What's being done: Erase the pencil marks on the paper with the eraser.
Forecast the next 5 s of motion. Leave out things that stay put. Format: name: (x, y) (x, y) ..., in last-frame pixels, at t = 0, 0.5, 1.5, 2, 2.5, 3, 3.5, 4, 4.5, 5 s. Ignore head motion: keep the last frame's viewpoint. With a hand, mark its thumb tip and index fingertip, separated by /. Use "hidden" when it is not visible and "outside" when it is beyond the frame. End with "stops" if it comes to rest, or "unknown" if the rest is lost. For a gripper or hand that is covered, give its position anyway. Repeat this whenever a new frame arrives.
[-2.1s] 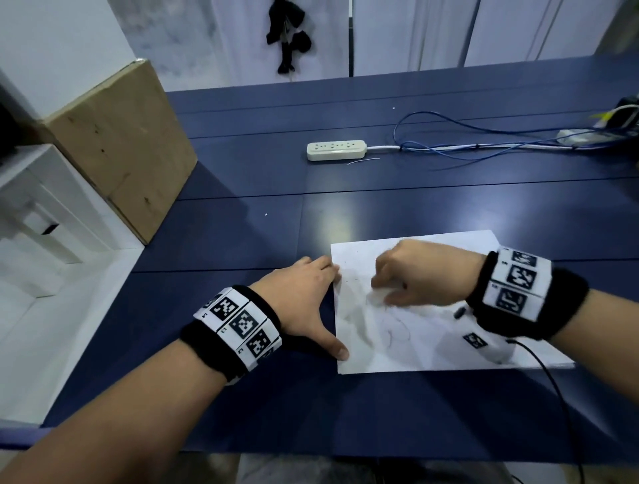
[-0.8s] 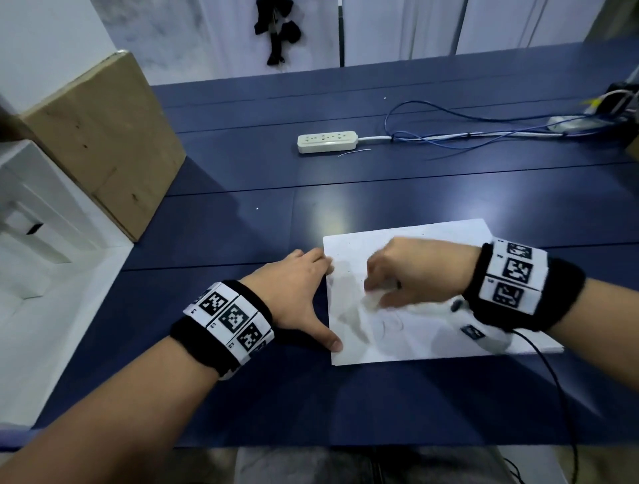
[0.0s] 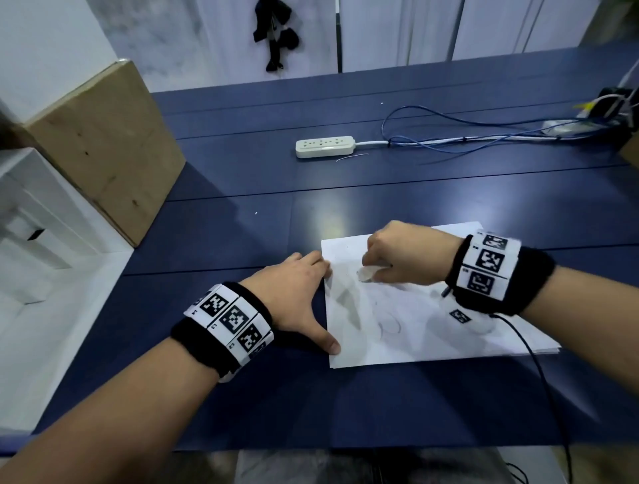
small white eraser: (368, 272) (373, 289) (383, 337) (387, 326) (376, 292) (375, 278) (375, 284) (383, 302) (385, 338) (389, 332)
right hand: (375, 275)/(388, 272) (376, 294)/(378, 288) (388, 346)/(381, 337) (389, 334)/(381, 326) (382, 299)/(389, 294) (379, 281)/(384, 277) (375, 288)/(387, 285) (387, 303)/(397, 300) (389, 340)/(396, 331) (396, 340)/(397, 331)

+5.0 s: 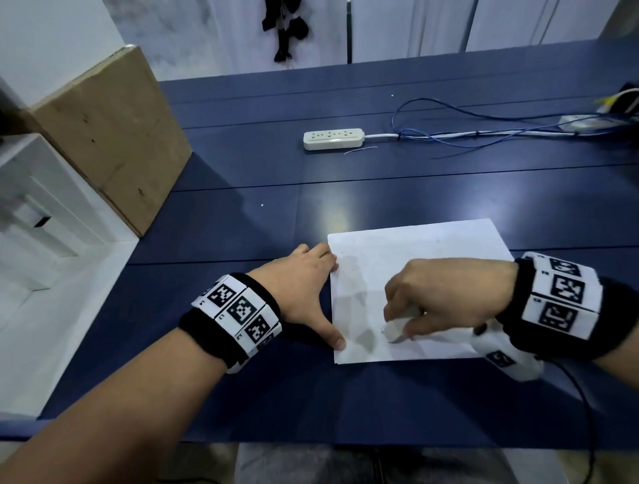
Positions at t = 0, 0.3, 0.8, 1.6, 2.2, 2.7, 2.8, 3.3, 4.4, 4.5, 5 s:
small white eraser: (395, 328) (391, 311) (396, 333) (398, 314) (392, 283) (393, 274) (394, 282) (402, 319) (400, 271) (401, 298) (414, 337)
right hand: (402, 337)/(403, 327) (393, 312)/(401, 308) (401, 339)/(397, 331) (403, 318)/(412, 313) (396, 287)/(411, 286) (392, 279)/(409, 276) (393, 283)/(411, 281) (403, 320)/(405, 313) (401, 274)/(416, 272) (402, 299)/(416, 295) (412, 342)/(420, 335)

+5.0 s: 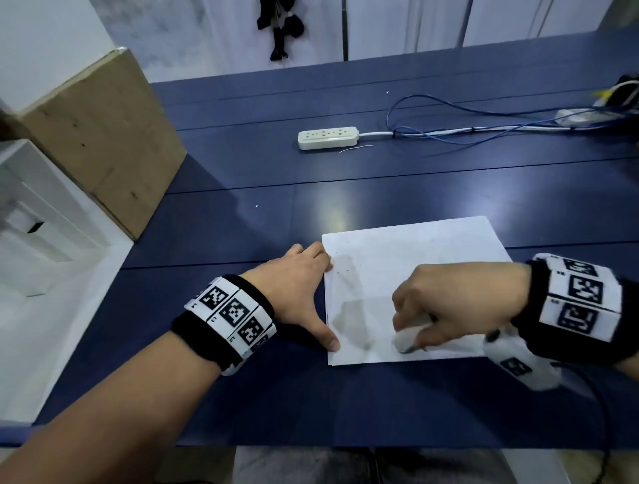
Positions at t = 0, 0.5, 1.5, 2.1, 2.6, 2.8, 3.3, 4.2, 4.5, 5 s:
small white eraser: (407, 338) (403, 324) (395, 278) (409, 327) (403, 288) (404, 323) (410, 330) (406, 291) (408, 327) (403, 300)
right hand: (406, 343)/(414, 336) (408, 329)/(401, 324) (393, 285)/(414, 280) (413, 335)/(405, 326) (405, 296)/(416, 290) (408, 322)/(423, 312) (420, 335)/(427, 324) (405, 299)/(427, 293) (415, 335)/(429, 323) (405, 305)/(419, 299)

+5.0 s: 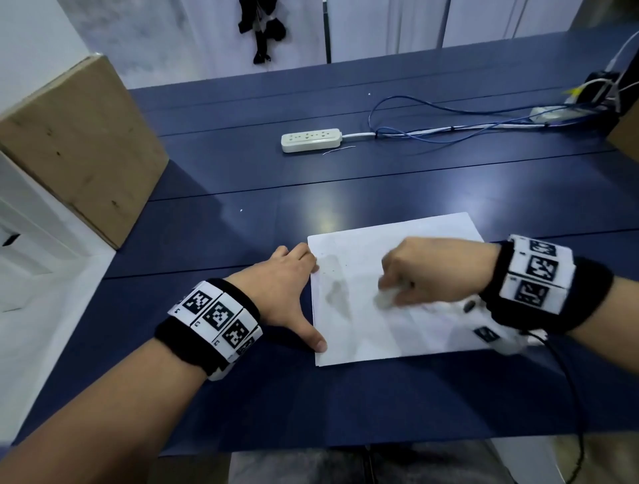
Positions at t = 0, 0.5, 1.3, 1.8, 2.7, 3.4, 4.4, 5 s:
small white eraser: (386, 297) (385, 271) (393, 272) (392, 310) (413, 231) (394, 227) (401, 259) (402, 229)
left hand: (328, 351)/(316, 269) (328, 352)/(317, 269) (329, 353)/(318, 269) (327, 351)/(316, 269) (362, 271)/(356, 235) (358, 278)/(359, 242) stops
right hand: (389, 302)/(402, 296) (385, 276)/(400, 274) (393, 277)/(410, 276) (395, 311)/(405, 306) (411, 239)/(406, 233) (394, 233)/(393, 231) (405, 264)/(412, 260) (402, 239)/(404, 236)

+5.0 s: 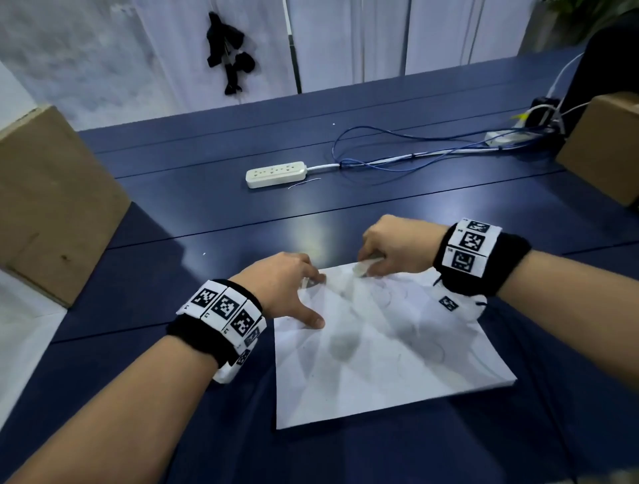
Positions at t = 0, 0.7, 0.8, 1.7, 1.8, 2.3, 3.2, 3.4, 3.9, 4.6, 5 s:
small white eraser: (365, 266) (364, 262) (366, 276) (373, 305) (371, 285) (374, 261) (377, 285) (373, 275) (378, 262) (376, 268) (373, 263)
right hand: (365, 277)/(369, 272) (366, 269)/(374, 266) (369, 285)/(373, 279) (377, 311)/(378, 306) (372, 293)/(376, 288) (373, 268)/(384, 266) (377, 289)/(380, 285) (372, 284)/(379, 281) (375, 269)/(382, 266) (376, 278)/(386, 274) (377, 273)/(378, 270)

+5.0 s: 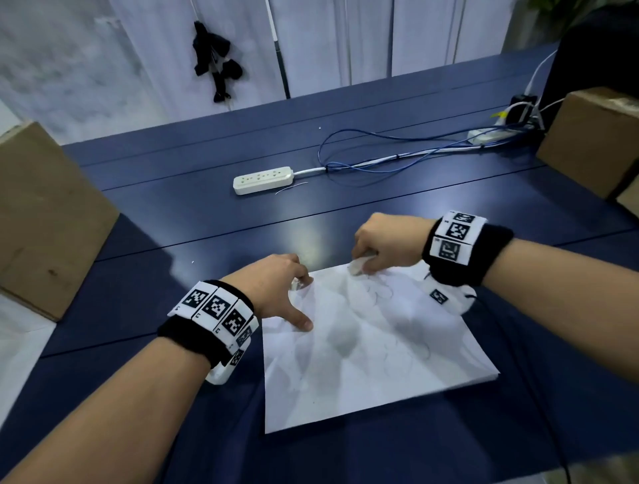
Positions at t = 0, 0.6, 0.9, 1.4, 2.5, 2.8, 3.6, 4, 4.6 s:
small white eraser: (359, 264) (378, 307) (367, 273) (380, 306) (369, 265) (369, 265) (371, 279) (370, 276) (376, 280)
left hand: (311, 327)/(306, 285) (312, 325)/(328, 281) (329, 316)/(326, 286) (329, 320)/(322, 289) (330, 321)/(335, 280) stops
right hand: (363, 274)/(364, 271) (375, 313)/(372, 307) (366, 282)/(370, 278) (383, 312)/(375, 305) (368, 274)/(376, 269) (371, 275)/(381, 272) (377, 290)/(376, 284) stops

